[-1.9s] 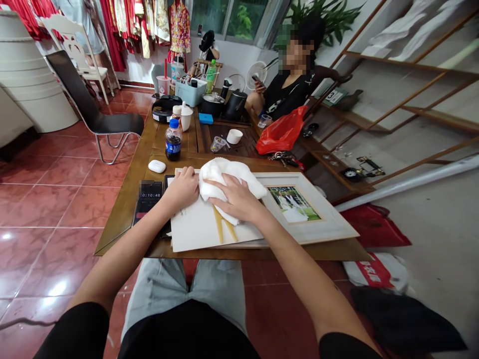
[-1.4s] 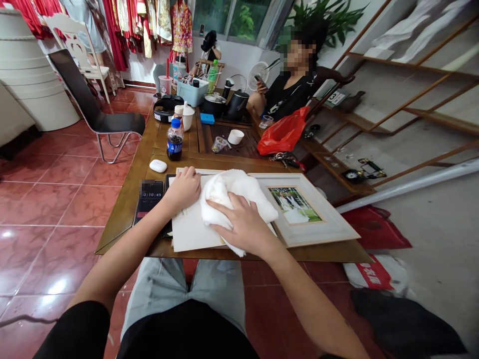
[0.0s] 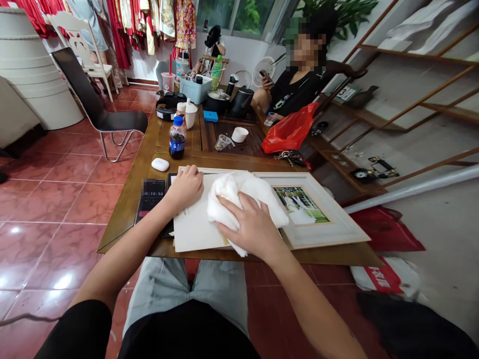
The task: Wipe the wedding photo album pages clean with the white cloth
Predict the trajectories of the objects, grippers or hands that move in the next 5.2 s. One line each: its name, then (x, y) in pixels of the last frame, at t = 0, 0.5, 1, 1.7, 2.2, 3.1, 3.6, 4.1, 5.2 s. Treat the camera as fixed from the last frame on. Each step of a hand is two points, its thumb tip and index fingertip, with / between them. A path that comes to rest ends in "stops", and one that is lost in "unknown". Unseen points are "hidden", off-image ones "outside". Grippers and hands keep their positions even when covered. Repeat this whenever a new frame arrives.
white cloth: (243, 204) (253, 219) (246, 189) (260, 216) (253, 208) (260, 218) (228, 221) (242, 227) (249, 191)
left hand: (201, 180)/(200, 182) (201, 180)/(200, 181) (206, 185)/(208, 186) (212, 190)/(213, 184) (212, 191)/(213, 183) (212, 190)/(215, 182) (213, 189)/(215, 181) (210, 190)/(214, 182) (212, 190)/(210, 181)
right hand: (217, 221)/(216, 197) (232, 237)/(227, 210) (224, 198)/(225, 179) (240, 230)/(239, 208) (235, 221)/(234, 199) (242, 234)/(239, 212) (195, 265)/(191, 228) (217, 266)/(215, 231) (231, 199)/(232, 180)

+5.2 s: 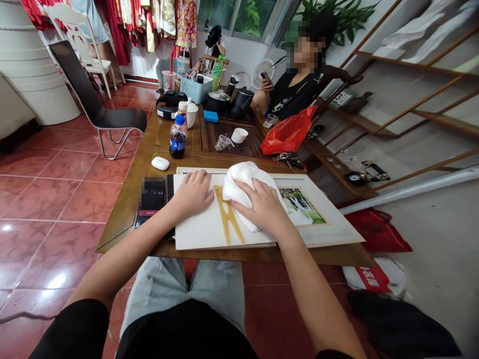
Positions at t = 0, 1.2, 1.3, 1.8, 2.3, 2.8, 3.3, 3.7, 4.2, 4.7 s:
white cloth: (249, 191) (239, 184) (239, 185) (247, 218) (248, 202) (250, 196) (264, 222) (253, 195) (253, 206) (259, 221)
right hand: (232, 199)/(233, 180) (223, 191)/(216, 177) (222, 197)/(215, 181) (236, 257)/(222, 227) (236, 223)/(227, 201) (237, 207)/(233, 189) (255, 247)/(244, 224) (241, 204)/(238, 185) (242, 229)/(234, 206) (249, 251)/(239, 226)

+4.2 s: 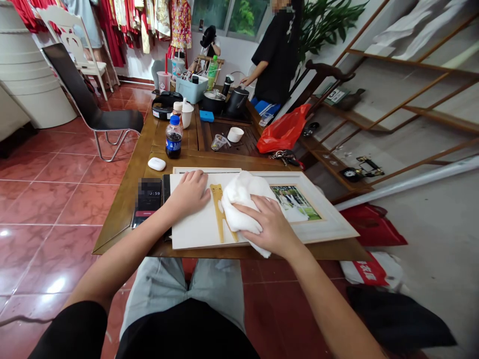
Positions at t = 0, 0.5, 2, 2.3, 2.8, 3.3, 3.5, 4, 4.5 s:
white cloth: (249, 204) (255, 219) (319, 247) (328, 254) (325, 252) (242, 203) (230, 193) (233, 197) (233, 197)
white photo board with couple portrait and gold stand: (219, 208) (216, 209) (214, 220) (213, 221) (218, 232) (145, 171) (109, 141) (163, 163) (315, 207)
left hand: (209, 189)/(209, 181) (208, 191)/(206, 189) (211, 254)/(232, 231) (211, 250)/(229, 234) (200, 264)/(225, 248) unknown
right hand: (239, 227)/(230, 205) (246, 249)/(235, 224) (310, 285)/(320, 254) (314, 292)/(332, 261) (306, 284)/(330, 258) (227, 233)/(222, 208) (211, 223)/(204, 198) (241, 240)/(227, 209) (346, 238)/(340, 222)

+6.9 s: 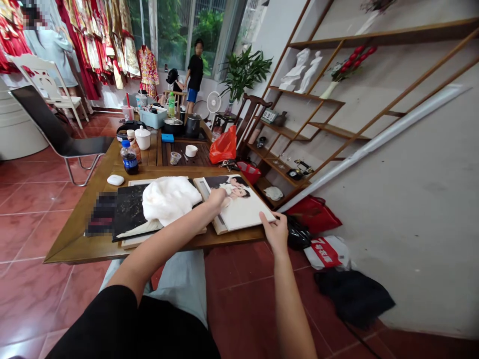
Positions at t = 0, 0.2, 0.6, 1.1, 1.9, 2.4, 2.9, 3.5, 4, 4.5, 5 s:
white cloth: (170, 198) (170, 198) (168, 202) (173, 201) (173, 214) (175, 218) (179, 213) (196, 208) (172, 209) (195, 202) (179, 198)
right hand: (261, 213)/(271, 213) (261, 214)/(274, 213) (181, 219)/(184, 199) (157, 226)/(155, 199) (157, 244)/(154, 220) (159, 246)/(157, 221) (160, 235)/(160, 213) (179, 218)/(184, 201) (156, 232)/(151, 209) (178, 209)/(180, 194) (162, 210)/(162, 193)

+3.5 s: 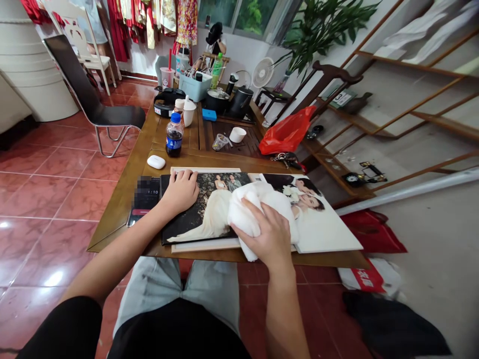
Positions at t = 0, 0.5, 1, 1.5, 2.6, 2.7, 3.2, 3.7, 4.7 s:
white cloth: (260, 214) (225, 209) (256, 204) (233, 195) (244, 179) (245, 180) (261, 210) (250, 217) (232, 180)
right hand: (233, 222)/(241, 201) (202, 233)/(200, 205) (231, 209)/(235, 190) (210, 207)/(211, 185) (221, 184)/(225, 166) (222, 186)/(226, 168) (240, 225)/(241, 203) (226, 236)/(227, 211) (208, 188)/(212, 170)

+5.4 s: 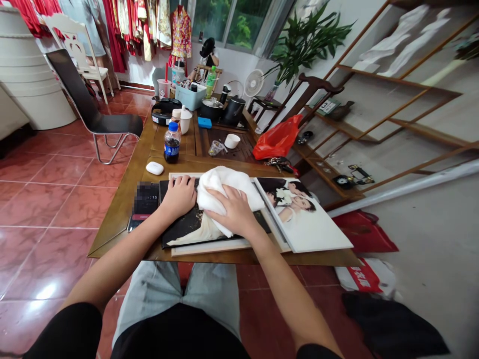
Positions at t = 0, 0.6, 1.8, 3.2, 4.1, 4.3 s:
white cloth: (228, 195) (231, 218) (226, 224) (239, 187) (245, 211) (248, 220)
right hand: (205, 210)/(206, 190) (207, 241)/(205, 216) (199, 254)/(200, 225) (215, 191)/(222, 175) (222, 223)/(224, 202) (223, 235)/(224, 213)

